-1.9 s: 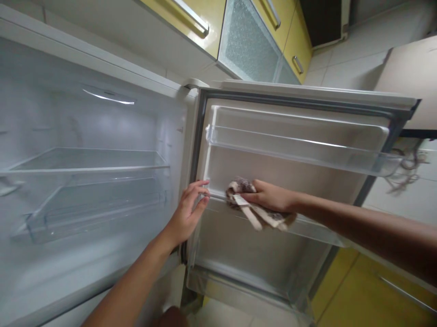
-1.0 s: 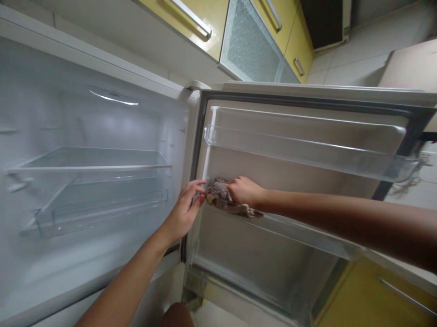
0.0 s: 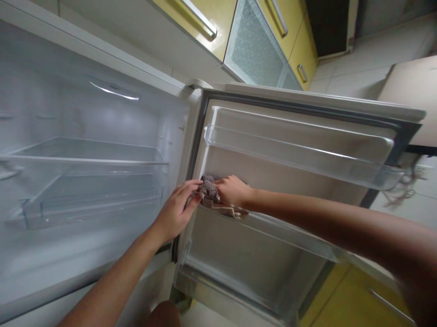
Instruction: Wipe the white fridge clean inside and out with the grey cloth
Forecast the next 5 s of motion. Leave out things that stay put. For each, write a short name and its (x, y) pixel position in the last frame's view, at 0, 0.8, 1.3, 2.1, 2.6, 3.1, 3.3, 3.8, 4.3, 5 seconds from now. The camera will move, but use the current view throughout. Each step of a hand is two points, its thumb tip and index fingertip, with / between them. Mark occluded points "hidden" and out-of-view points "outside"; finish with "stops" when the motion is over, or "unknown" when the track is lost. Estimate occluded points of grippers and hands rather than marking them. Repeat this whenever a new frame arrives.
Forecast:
grey-brown cloth: (217, 195) (330, 216) (282, 255) (258, 217) (230, 208) (277, 218) (237, 207) (294, 237) (238, 226) (257, 183)
white fridge door: (280, 198) (287, 201) (282, 205) (271, 191) (278, 194) (264, 189) (266, 190) (270, 189) (266, 192) (267, 193)
left hand: (200, 196)/(203, 192) (191, 196)/(195, 194) (187, 194)/(192, 193) (205, 197)/(207, 195) (188, 213)/(193, 195) (194, 274)/(194, 266) (193, 275)/(189, 272) (192, 274)/(190, 275) (188, 274)/(192, 268) (193, 274)/(191, 275)
right hand: (211, 204)/(215, 195) (328, 215)/(322, 222) (278, 279)/(287, 253) (254, 226)/(260, 210) (216, 202)/(213, 196) (262, 211)/(259, 207) (214, 195)/(212, 196) (274, 251)/(274, 238) (263, 220)/(244, 207) unknown

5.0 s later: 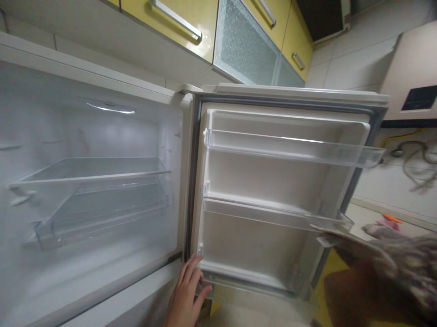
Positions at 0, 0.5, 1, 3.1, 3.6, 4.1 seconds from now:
grey-brown cloth: (259, 183) (271, 144) (306, 158) (259, 168) (238, 189) (261, 199)
white fridge door: (274, 191) (267, 190) stops
left hand: (205, 283)/(203, 285) (206, 280)/(208, 278) (206, 280)/(208, 274) (206, 281)/(207, 278) stops

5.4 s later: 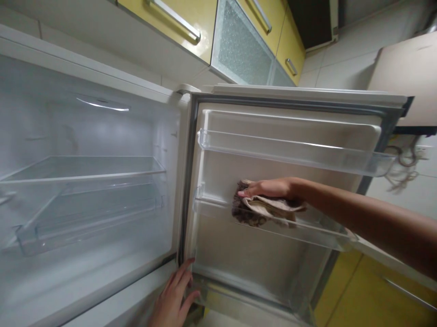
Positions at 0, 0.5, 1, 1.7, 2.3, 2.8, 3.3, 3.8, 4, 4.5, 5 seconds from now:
grey-brown cloth: hidden (218, 194) (277, 182) (219, 177) (250, 205) (242, 189) (234, 174) (221, 196) (228, 199) (269, 212) (289, 191)
white fridge door: hidden (271, 198) (265, 194) (264, 192) (273, 196) (271, 196) (269, 196) (278, 197) (279, 201) (280, 199) (272, 197)
left hand: (193, 289)/(195, 283) (194, 286)/(197, 282) (199, 286)/(195, 288) (199, 284)/(202, 282) (193, 289)/(196, 280) (192, 291)/(191, 292) (194, 288)/(197, 286) (190, 289)/(196, 285) (190, 288)/(193, 287) (189, 288)/(187, 293) (195, 289)/(192, 290)

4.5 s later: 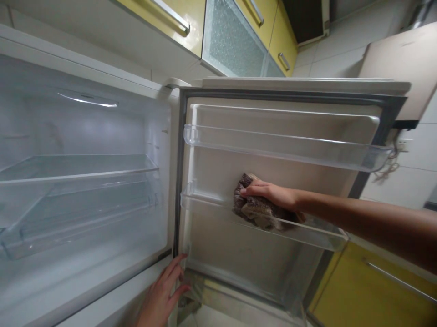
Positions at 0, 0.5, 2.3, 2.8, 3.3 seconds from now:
grey-brown cloth: (259, 205) (279, 184) hidden hidden hidden
white fridge door: (270, 193) (263, 190) (254, 198) hidden hidden
left hand: (185, 282)/(183, 286) (190, 282)/(188, 283) (182, 282)/(185, 274) unknown
right hand: (238, 192)/(244, 202) (265, 202)/(280, 206) unknown

